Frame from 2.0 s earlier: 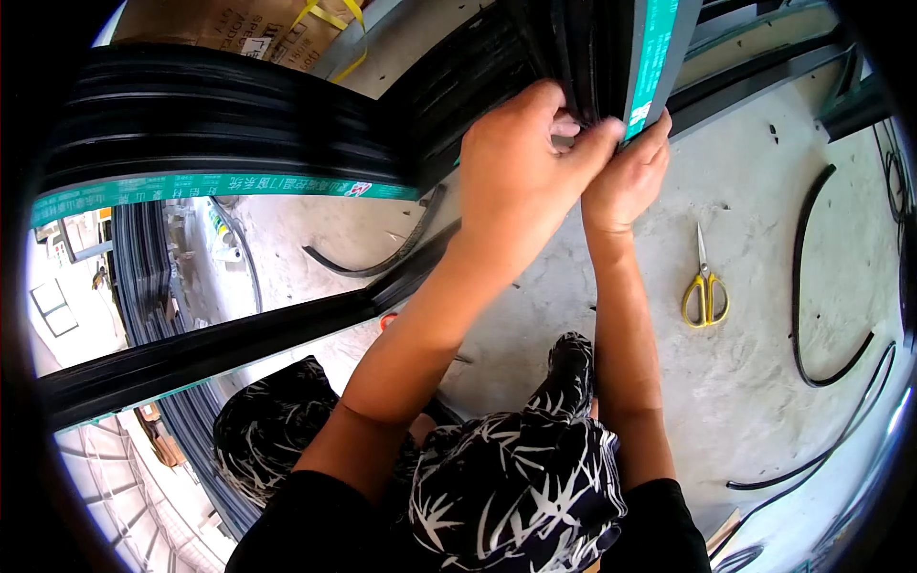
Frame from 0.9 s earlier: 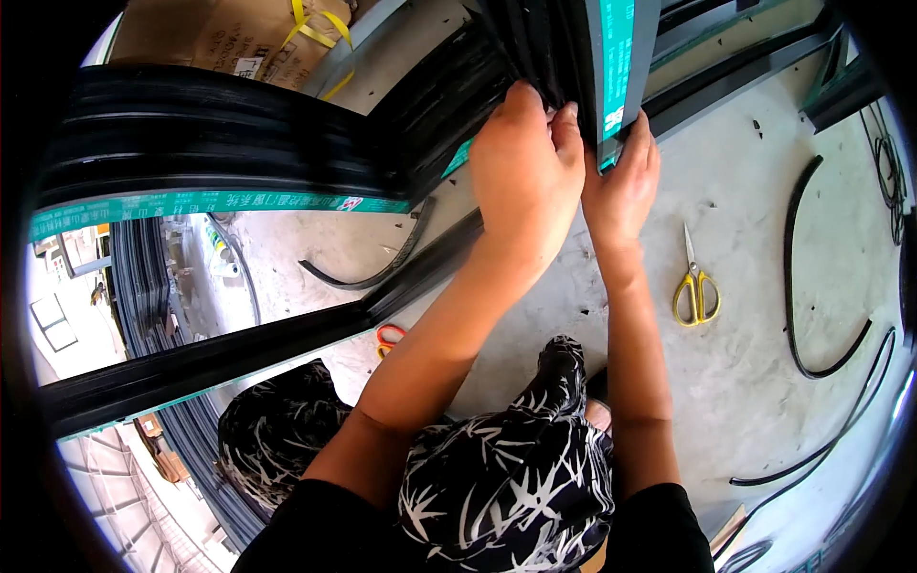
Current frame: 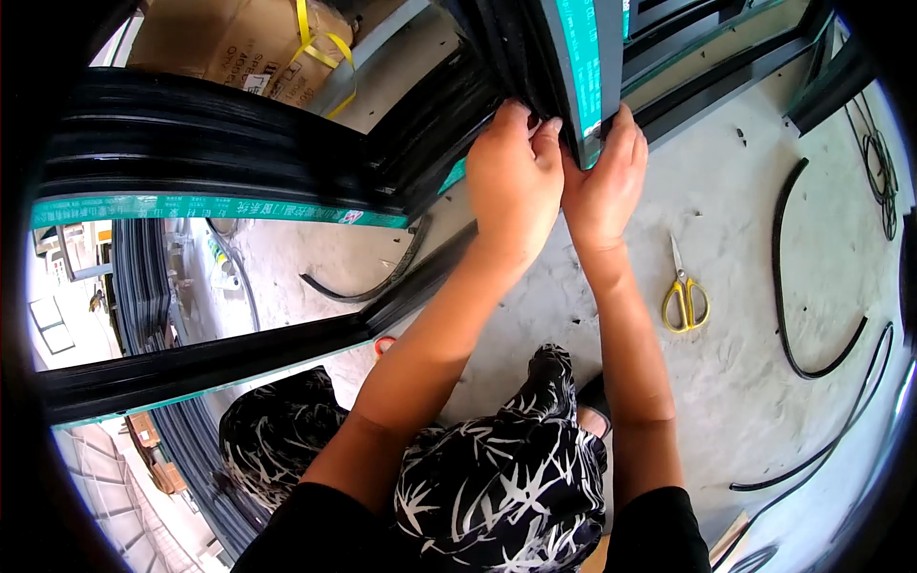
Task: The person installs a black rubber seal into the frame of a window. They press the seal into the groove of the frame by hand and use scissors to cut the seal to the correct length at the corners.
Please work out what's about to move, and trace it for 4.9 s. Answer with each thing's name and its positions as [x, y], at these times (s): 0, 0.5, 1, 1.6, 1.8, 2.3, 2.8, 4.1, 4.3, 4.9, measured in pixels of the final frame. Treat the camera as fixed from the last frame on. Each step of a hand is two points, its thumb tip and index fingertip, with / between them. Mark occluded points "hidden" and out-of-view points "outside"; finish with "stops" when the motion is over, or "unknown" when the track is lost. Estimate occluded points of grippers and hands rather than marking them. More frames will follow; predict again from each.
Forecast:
left hand: [548, 124]/[539, 112] [537, 110]/[537, 99] [554, 125]/[540, 123] [557, 128]/[538, 123] [548, 127]/[535, 117] [517, 94]/[508, 93] [534, 95]/[533, 94] [535, 94]/[534, 95] [537, 92]/[535, 96] [527, 59]/[527, 63]
right hand: [559, 139]/[614, 99] [563, 141]/[616, 99] [565, 141]/[616, 99] [565, 140]/[613, 106] [571, 154]/[615, 110] [556, 128]/[616, 85] [563, 127]/[618, 89] [569, 134]/[620, 89] [569, 132]/[619, 88] [561, 104]/[626, 56]

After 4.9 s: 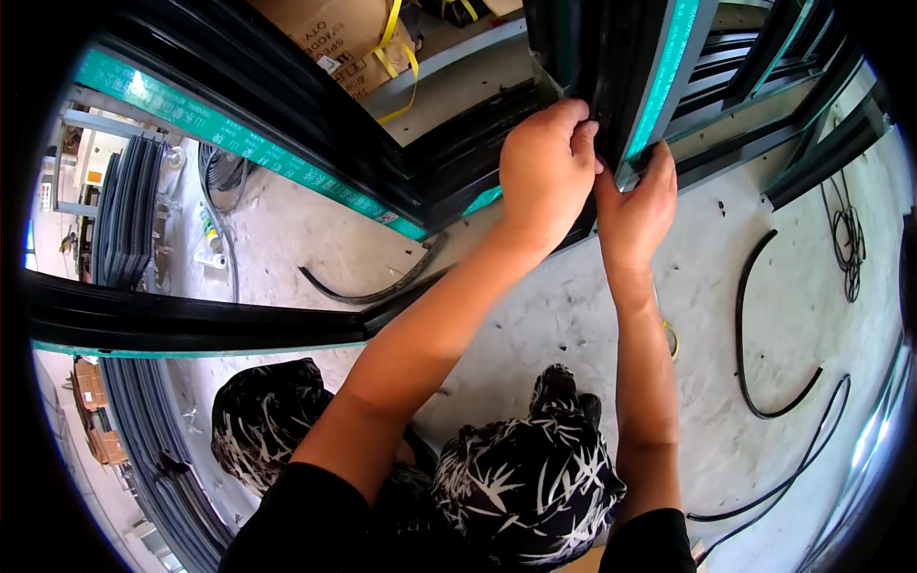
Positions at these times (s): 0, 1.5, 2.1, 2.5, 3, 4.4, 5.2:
left hand: [590, 124]/[587, 126] [599, 155]/[598, 151] [580, 210]/[583, 194] [567, 216]/[576, 206] [572, 219]/[581, 214] [575, 163]/[571, 151] [593, 164]/[557, 131]
right hand: [599, 162]/[654, 136] [615, 107]/[673, 95] [597, 182]/[651, 160] [596, 161]/[676, 132] [606, 135]/[695, 111] [595, 257]/[626, 228] [557, 394]/[555, 376]

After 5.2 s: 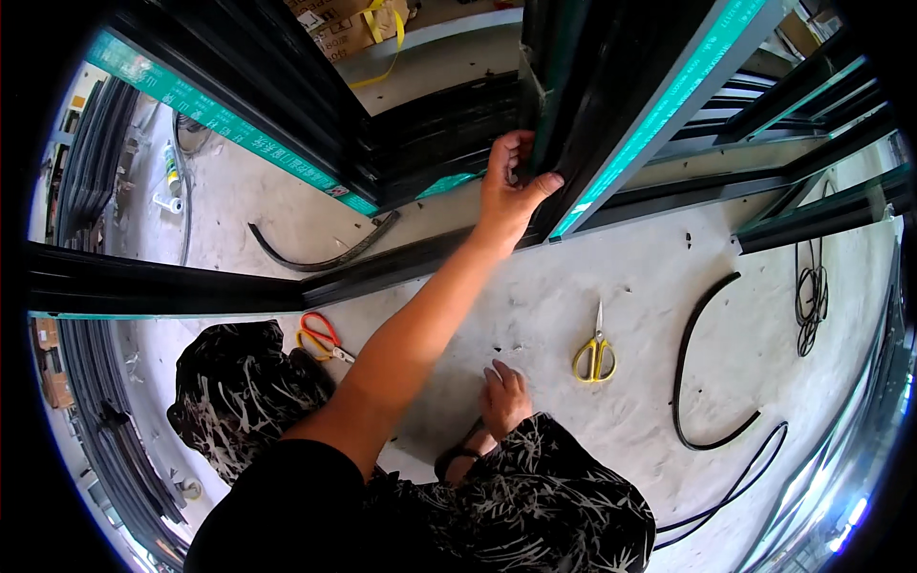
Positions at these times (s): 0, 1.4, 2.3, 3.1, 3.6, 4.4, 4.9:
black rubber seal strip: [676, 384] [676, 384] [668, 394] [389, 375] [287, 403] [329, 394] [326, 407]
yellow-handled scissors: [596, 347] [596, 347] [596, 347] [596, 347] [596, 347] [596, 342] [369, 333]
left hand: [564, 178]/[535, 134] [555, 194]/[530, 151] [463, 308]/[453, 300] [278, 283]/[312, 267] [245, 277]/[299, 271] [308, 292]/[329, 290] [309, 310]/[336, 298]
right hand: [487, 389]/[487, 371] [486, 388]/[486, 379] [657, 336]/[664, 324] [396, 369]/[384, 346] [522, 310]/[526, 293] [584, 352]/[605, 322] [386, 365]/[377, 291]

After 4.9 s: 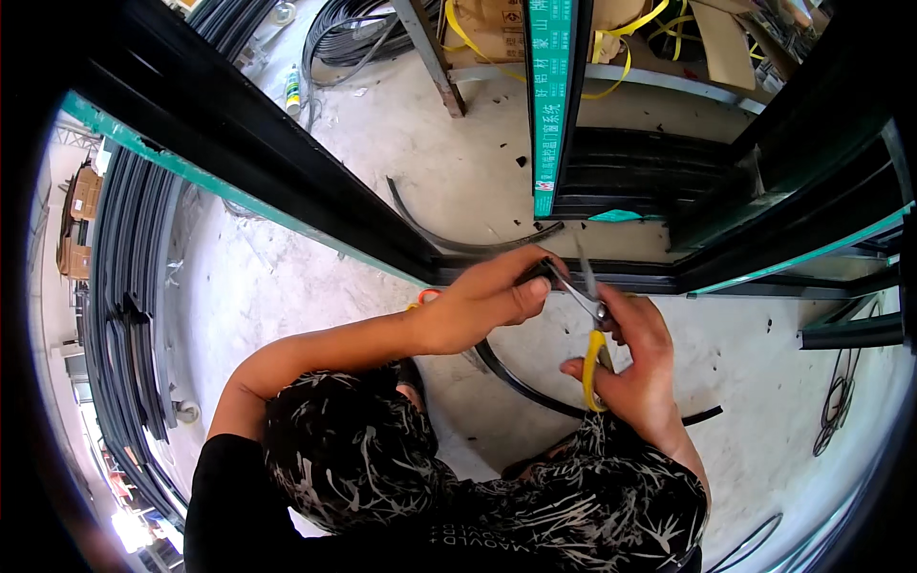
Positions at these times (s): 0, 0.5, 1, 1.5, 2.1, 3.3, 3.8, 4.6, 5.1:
black rubber seal strip: [530, 393] [470, 401] [462, 367] [371, 461] hidden hidden hidden hidden hidden
yellow-handled scissors: [596, 327] [566, 324] [601, 317] [610, 338] hidden hidden hidden hidden hidden
left hand: [548, 285]/[562, 283] [537, 287]/[554, 274] [532, 274]/[542, 287] [520, 237]/[542, 244] unknown
right hand: [568, 363]/[598, 290] [538, 357]/[566, 287] [590, 336]/[609, 300] [609, 364]/[615, 340] unknown

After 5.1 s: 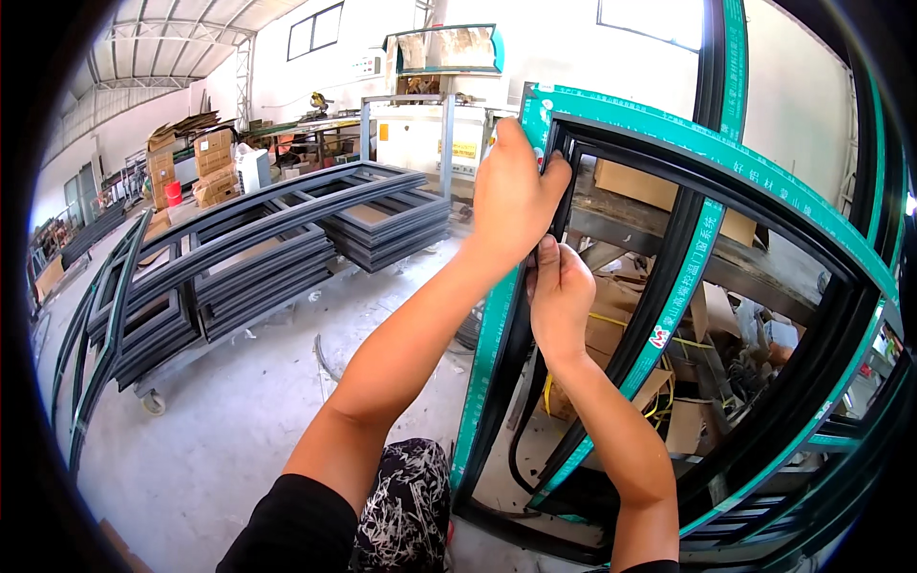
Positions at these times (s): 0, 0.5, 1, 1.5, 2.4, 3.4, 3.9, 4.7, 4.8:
black rubber seal strip: [540, 361] [543, 360] [545, 359] [546, 359] [531, 349] [530, 335] stops
left hand: [558, 153]/[521, 144] [563, 150]/[524, 150] [548, 204]/[515, 197] [544, 218]/[514, 205] [560, 136]/[518, 137] [537, 248]/[512, 226] [533, 277]/[507, 261] [525, 302]/[498, 277] [523, 312]/[498, 285]
right hand: [548, 236]/[536, 273] [546, 233]/[534, 270] [548, 234]/[534, 272] [544, 251]/[529, 273] [529, 339]/[513, 353] [528, 323]/[515, 341] [527, 323]/[516, 340] [528, 327]/[521, 336] [528, 326]/[523, 332]

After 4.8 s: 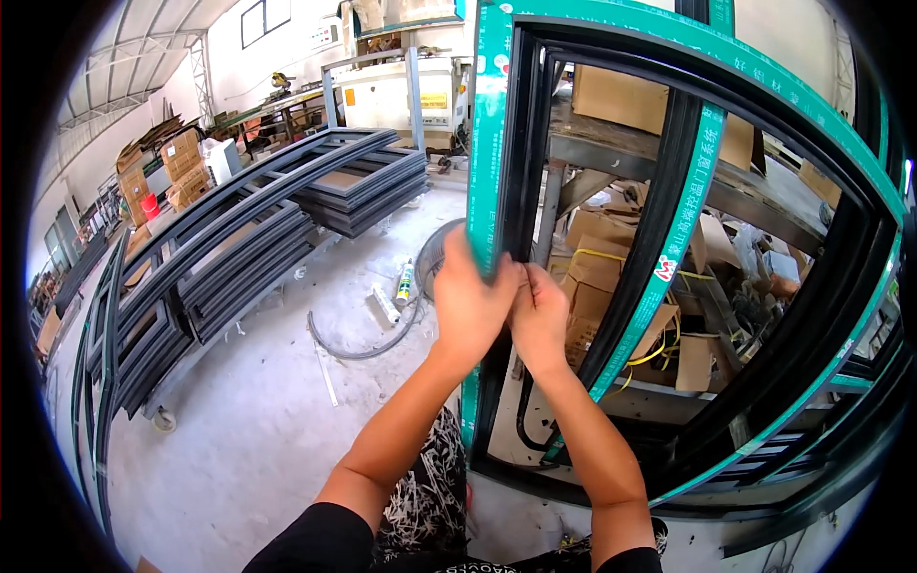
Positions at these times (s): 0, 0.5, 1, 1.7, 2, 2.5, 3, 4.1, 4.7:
black rubber seal strip: [517, 279] [516, 304] [513, 302] [510, 312] [508, 316] [487, 360] [488, 353] stops
left hand: [508, 254]/[475, 226] [505, 259]/[468, 227] [504, 287]/[460, 258] [498, 318]/[463, 287] [496, 318]/[465, 289] [481, 306]/[456, 282] [485, 313]/[458, 294] [480, 328]/[459, 309] [487, 325]/[437, 286]
right hand: [517, 269]/[512, 277] [514, 330]/[502, 350] [507, 325]/[499, 346] [504, 325]/[500, 336] [502, 344]/[500, 349] [484, 389]/[487, 390] [490, 372]/[484, 386] [483, 366]/[481, 379] [482, 367]/[481, 382]

